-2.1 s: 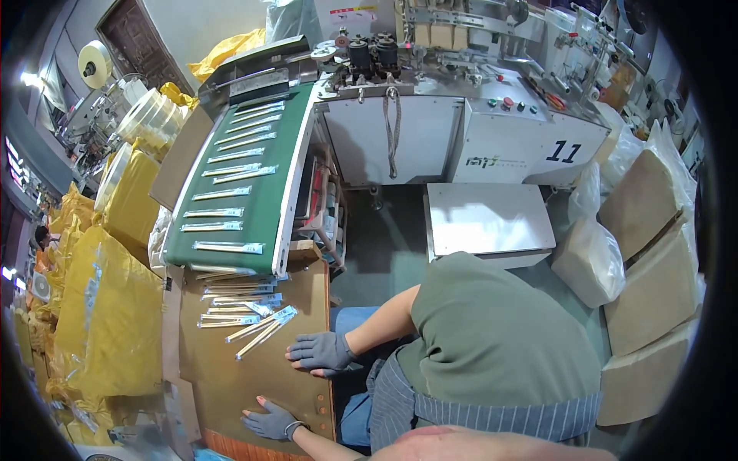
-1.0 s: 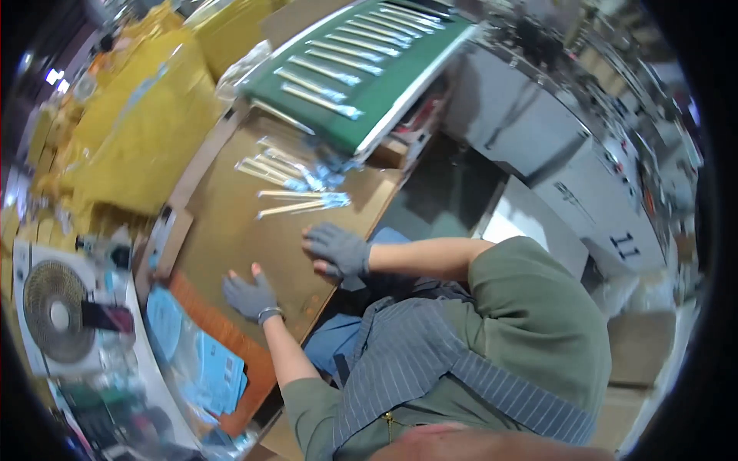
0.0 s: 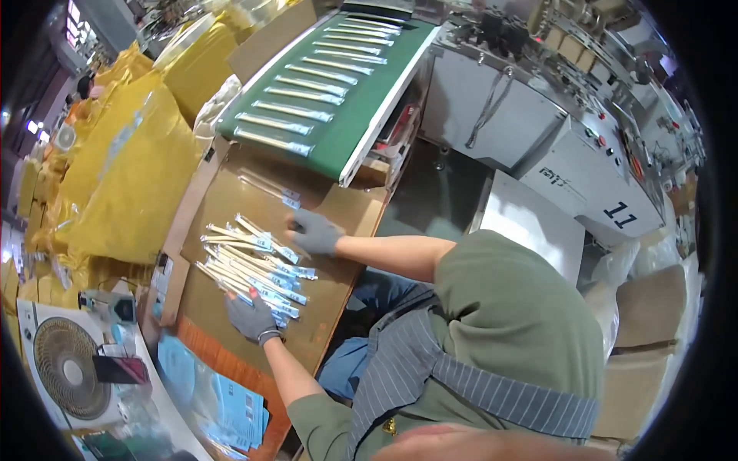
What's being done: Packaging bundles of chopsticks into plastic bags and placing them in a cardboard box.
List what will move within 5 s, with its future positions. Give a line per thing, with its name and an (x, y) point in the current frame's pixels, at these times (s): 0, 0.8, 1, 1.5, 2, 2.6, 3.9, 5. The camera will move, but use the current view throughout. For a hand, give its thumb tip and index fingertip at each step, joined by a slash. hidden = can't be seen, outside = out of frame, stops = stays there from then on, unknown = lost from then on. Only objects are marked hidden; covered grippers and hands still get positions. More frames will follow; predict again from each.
bundle of wrapped chopsticks: (251, 271) (255, 268) (255, 268) (255, 268) (255, 268) (255, 268) (265, 241) (342, 343)
right hand: (289, 236)/(288, 226) (329, 253)/(326, 246) (329, 253)/(324, 246) unknown

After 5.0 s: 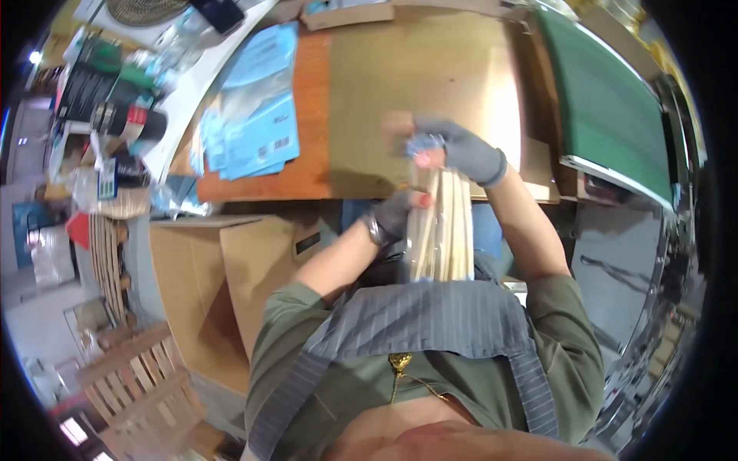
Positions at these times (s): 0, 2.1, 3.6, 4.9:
bundle of wrapped chopsticks: (439, 219) (431, 235) (420, 89) (248, 269)
blue and clear plastic bag: (258, 101) (375, 127) (427, 64) (248, 265)
left hand: (427, 200)/(449, 189) (422, 189)/(427, 174) (301, 19)/(329, 68) (236, 281)/(241, 286)
right hand: (417, 161)/(396, 132) (421, 170)/(409, 165) (529, 53)/(514, 45) (386, 215)/(378, 178)

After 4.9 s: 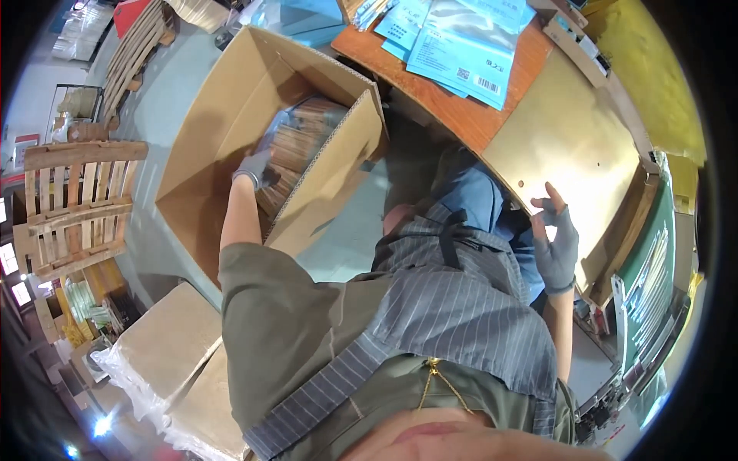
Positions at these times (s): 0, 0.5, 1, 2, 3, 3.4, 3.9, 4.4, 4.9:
bundle of wrapped chopsticks: hidden hidden (617, 215) (609, 207) (577, 159) stops
left hand: (275, 147)/(272, 156) (483, 71)/(480, 58) (556, 124)/(552, 94) (561, 141)/(557, 114) (572, 154)/(567, 124) (571, 154)/(569, 125) (568, 143)/(563, 118) (568, 140)/(565, 115) (568, 138)/(566, 113)
right hand: (540, 218)/(552, 186) (547, 211)/(562, 204) (538, 199)/(558, 193) (613, 189)/(617, 206) (569, 226)/(582, 221) (568, 226)/(581, 221) (562, 218)/(574, 217) stops

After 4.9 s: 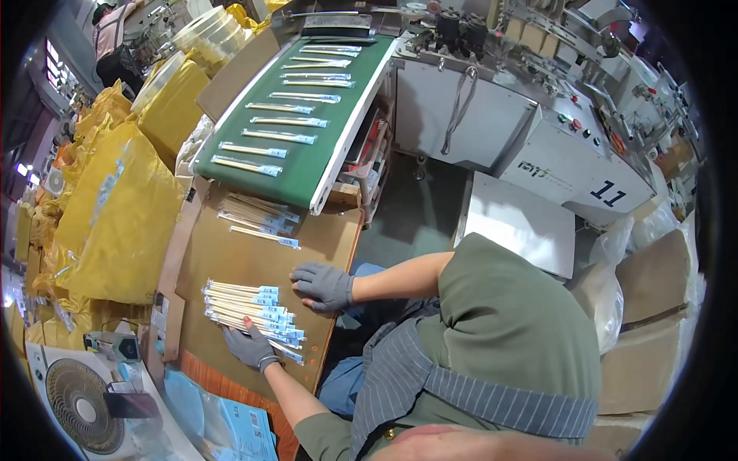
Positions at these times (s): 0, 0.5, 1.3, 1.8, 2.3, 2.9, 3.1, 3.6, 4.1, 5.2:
bundle of wrapped chopsticks: (253, 313) (253, 313) (253, 313) (253, 313) (253, 313) (252, 310) (254, 303) (253, 302) (254, 268) (250, 351)
right hand: (307, 302)/(298, 288) (307, 301)/(298, 287) (307, 300)/(297, 287) (307, 300)/(297, 287) (283, 207)/(264, 187) (277, 121)/(279, 103) (242, 179)/(240, 159) (224, 223)/(225, 199) (227, 224)/(240, 196) (257, 370)/(217, 333)

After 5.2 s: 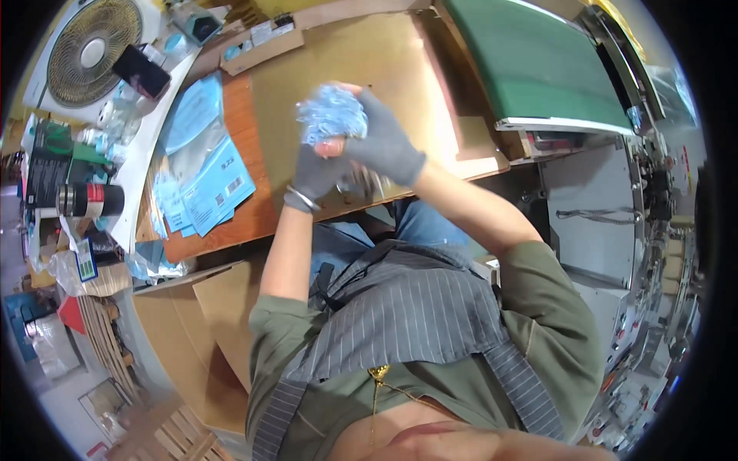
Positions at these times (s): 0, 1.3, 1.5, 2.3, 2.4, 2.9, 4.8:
bundle of wrapped chopsticks: (337, 133) (383, 242) (383, 243) (386, 240) (384, 237) (384, 200) hidden
blue and clear plastic bag: (203, 152) (208, 149) (205, 145) (298, 137) (304, 131) (374, 177) hidden
left hand: (361, 159)/(353, 132) (184, 168)/(182, 184) (243, 166)/(233, 169) (357, 195)/(355, 173) (356, 199)/(351, 176) (326, 163)/(327, 138) (181, 326)/(172, 321)
right hand: (326, 154)/(333, 87) (355, 182)/(354, 192) (353, 184)/(343, 189) (359, 192)/(349, 188) (366, 188)/(351, 192) (418, 140)/(418, 131) (343, 204)/(332, 178)

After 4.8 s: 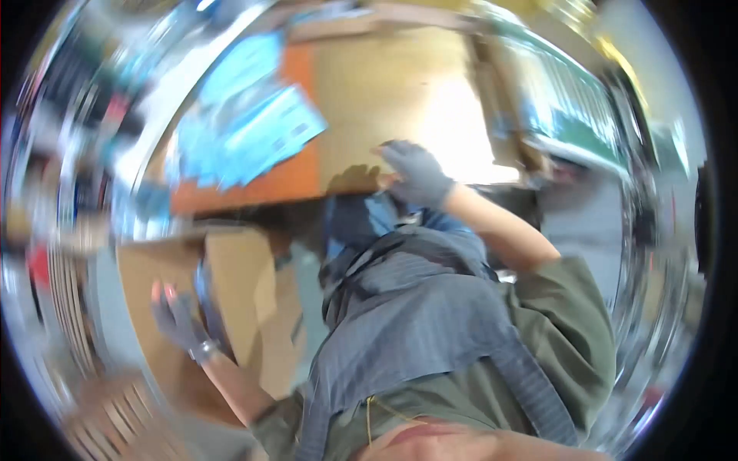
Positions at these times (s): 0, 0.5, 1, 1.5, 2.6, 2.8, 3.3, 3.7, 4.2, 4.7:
bundle of wrapped chopsticks: hidden (472, 95) (451, 81) (396, 97) (412, 94) stops
left hand: (174, 289)/(163, 283) (399, 132)/(384, 110) (445, 92)/(425, 75) (356, 86)/(343, 79) (382, 91)/(363, 79) stops
right hand: (384, 176)/(378, 151) (441, 194)/(446, 170) (442, 110)/(450, 95) (452, 147)/(458, 132) (449, 151)/(464, 136) stops

